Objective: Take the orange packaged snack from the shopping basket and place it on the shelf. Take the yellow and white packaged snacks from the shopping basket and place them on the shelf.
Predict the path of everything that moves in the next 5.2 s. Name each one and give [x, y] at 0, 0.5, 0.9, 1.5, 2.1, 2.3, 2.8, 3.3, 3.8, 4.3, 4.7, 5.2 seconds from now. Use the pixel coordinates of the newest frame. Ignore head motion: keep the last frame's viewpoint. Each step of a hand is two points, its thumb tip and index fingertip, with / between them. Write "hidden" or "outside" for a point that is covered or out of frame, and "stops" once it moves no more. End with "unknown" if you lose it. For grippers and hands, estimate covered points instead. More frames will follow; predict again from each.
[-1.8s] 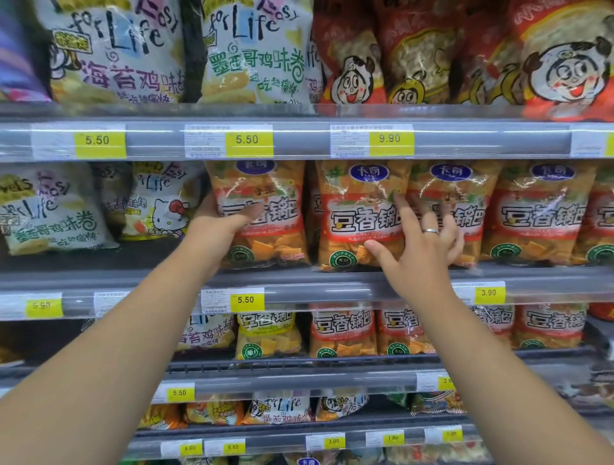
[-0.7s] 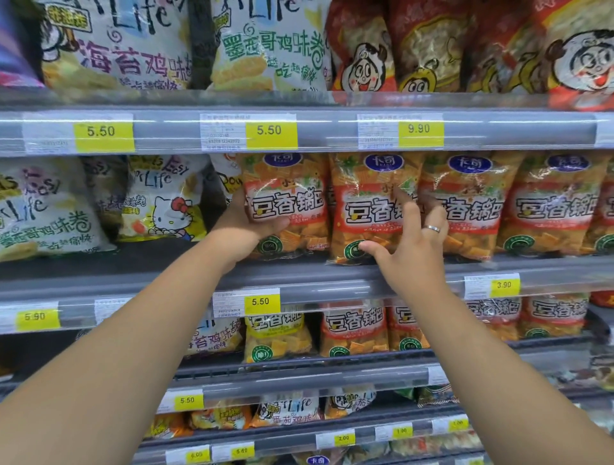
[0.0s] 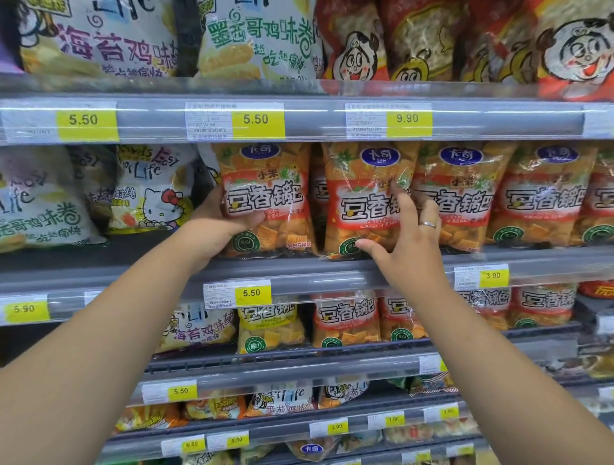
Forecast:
orange rice crisp bag: [267, 199] [271, 200] [274, 197] [280, 195] [279, 196] [279, 195] [279, 195] hidden hidden hidden hidden hidden
left hand: [269, 215]/[248, 186] [271, 212]/[244, 181] [273, 212]/[246, 175] [283, 224]/[253, 178] [277, 238]/[233, 191] [263, 291]/[224, 224] outside unknown
right hand: [357, 233]/[395, 185] [358, 235]/[395, 185] [355, 233]/[391, 185] [356, 236]/[394, 185] [358, 251]/[390, 202] [324, 286]/[331, 238] [112, 450]/[105, 354] unknown

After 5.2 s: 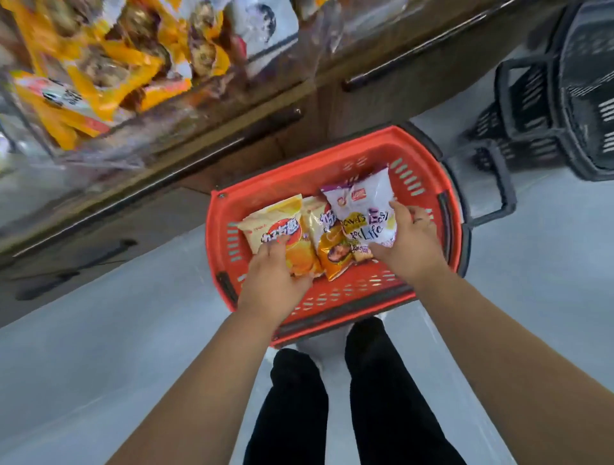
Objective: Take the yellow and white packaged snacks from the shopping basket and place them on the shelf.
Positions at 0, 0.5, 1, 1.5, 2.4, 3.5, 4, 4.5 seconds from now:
yellow Orion chip bag: [282, 238] [276, 239] [277, 242] [279, 243] [348, 260] hidden hidden hidden
white and purple snack bag: [365, 213] [364, 212] [369, 213] [368, 215] [544, 294] hidden hidden hidden
left hand: [310, 270]/[285, 232] [318, 262]/[297, 239] [288, 244]/[250, 245] [289, 245]/[275, 238] unknown
right hand: [370, 243]/[394, 202] [363, 234]/[388, 200] [365, 232]/[387, 206] [361, 232]/[380, 209] unknown

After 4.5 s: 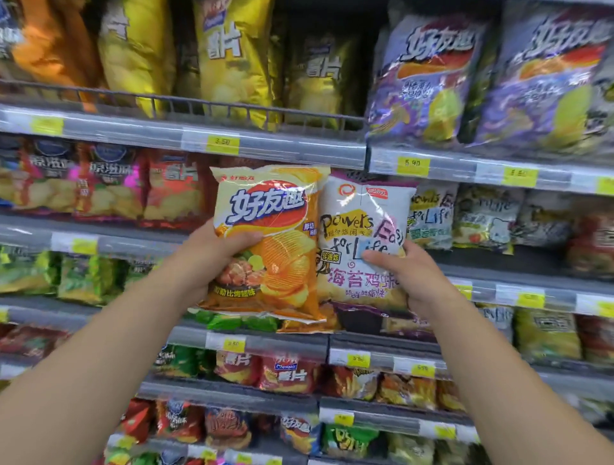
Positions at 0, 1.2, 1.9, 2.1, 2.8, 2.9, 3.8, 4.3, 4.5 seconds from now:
yellow Orion chip bag: [269, 244] [309, 219] [314, 206] [316, 205] [320, 203] [320, 203] [321, 201] stops
white and purple snack bag: [363, 247] [397, 221] [406, 225] [406, 225] [408, 222] [407, 221] [408, 220] [414, 222] [415, 222]
left hand: [263, 230]/[256, 219] [316, 202]/[296, 205] [315, 197]/[292, 188] [326, 194]/[297, 189] [324, 198]/[312, 192] [329, 197]/[310, 192] [327, 218]/[308, 197] [324, 215]/[299, 197] [338, 195]/[289, 169]
right hand: [364, 253]/[374, 237] [406, 213]/[418, 203] [413, 218]/[418, 223] [410, 217]/[422, 220] [407, 214]/[426, 212] [406, 214]/[430, 206] [409, 228]/[440, 203] [411, 231]/[450, 207] [411, 232]/[449, 209]

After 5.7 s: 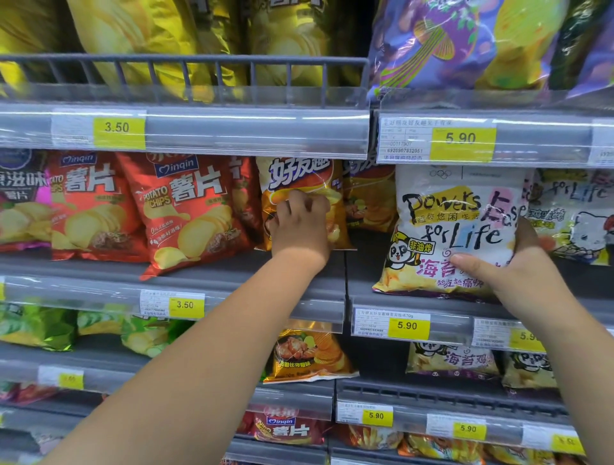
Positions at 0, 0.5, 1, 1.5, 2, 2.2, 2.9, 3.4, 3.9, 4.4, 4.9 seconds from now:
white and purple snack bag: [456, 230] [459, 232] [487, 236] [529, 237] [531, 237] [531, 237] [525, 248] hidden hidden hidden hidden
left hand: [323, 236]/[322, 204] [398, 238]/[369, 200] [485, 234]/[434, 247] [525, 241]/[474, 265] [523, 256]/[469, 234] [501, 274]/[430, 222] outside unknown
right hand: [451, 251]/[503, 208] [456, 252]/[511, 207] [479, 265]/[507, 223] [519, 268]/[541, 232] [523, 275]/[538, 227] [532, 277]/[565, 221] outside unknown

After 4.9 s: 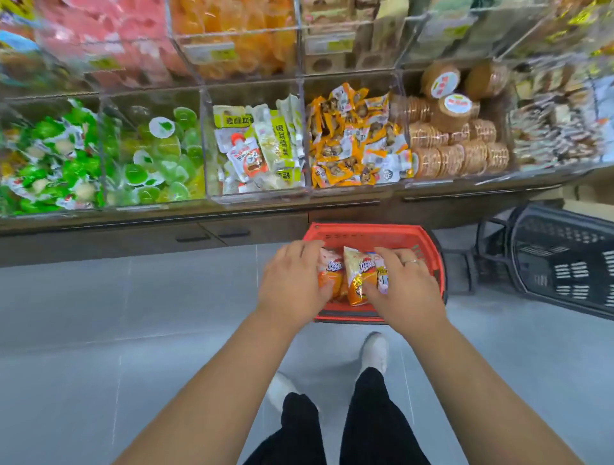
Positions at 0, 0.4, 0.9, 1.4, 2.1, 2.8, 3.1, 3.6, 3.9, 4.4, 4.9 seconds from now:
yellow Orion chip bag: [360, 276] [360, 276] [364, 271] [359, 274] [346, 270] [399, 256] [554, 322] hidden hidden hidden hidden
white and blue snack bag: [382, 273] [382, 273] [390, 274] [393, 275] [390, 278] [455, 299] [585, 393] outside hidden hidden hidden
left hand: [332, 275]/[322, 239] [367, 272]/[356, 249] [366, 284]/[349, 269] [366, 280]/[345, 271] [348, 277]/[339, 270] [401, 280]/[394, 254] [542, 355]/[537, 296] unknown
right hand: [367, 282]/[379, 248] [396, 278]/[404, 255] [390, 283]/[403, 272] [380, 276]/[394, 268] [386, 272]/[395, 271] [480, 300]/[492, 295] outside unknown

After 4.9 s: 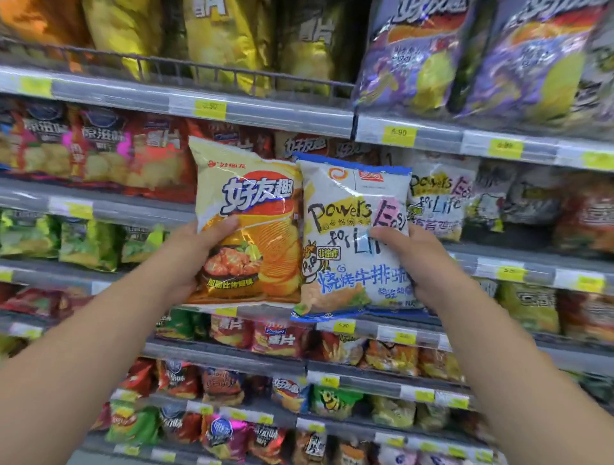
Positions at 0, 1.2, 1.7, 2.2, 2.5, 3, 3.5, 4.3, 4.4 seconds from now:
yellow Orion chip bag: [248, 228] [355, 198] [347, 185] [345, 185] [343, 186] [355, 181] [355, 181] [377, 180] [377, 180]
white and blue snack bag: [355, 240] [473, 228] [464, 223] [457, 222] [457, 222] [458, 219] [456, 222] [502, 231] [527, 231]
left hand: [237, 216]/[236, 215] [348, 183]/[336, 182] [353, 157]/[318, 166] [348, 172]/[318, 166] [348, 201]/[307, 172] [357, 195]/[326, 169] [350, 201]/[327, 176] [501, 254]/[473, 207] [518, 257]/[490, 207]
right hand: [369, 222]/[373, 221] [489, 224]/[485, 217] [478, 219]/[476, 211] [469, 221]/[472, 211] [468, 223]/[471, 210] [467, 219]/[470, 211] [468, 224]/[470, 211] [516, 232]/[519, 220] [536, 232]/[538, 220]

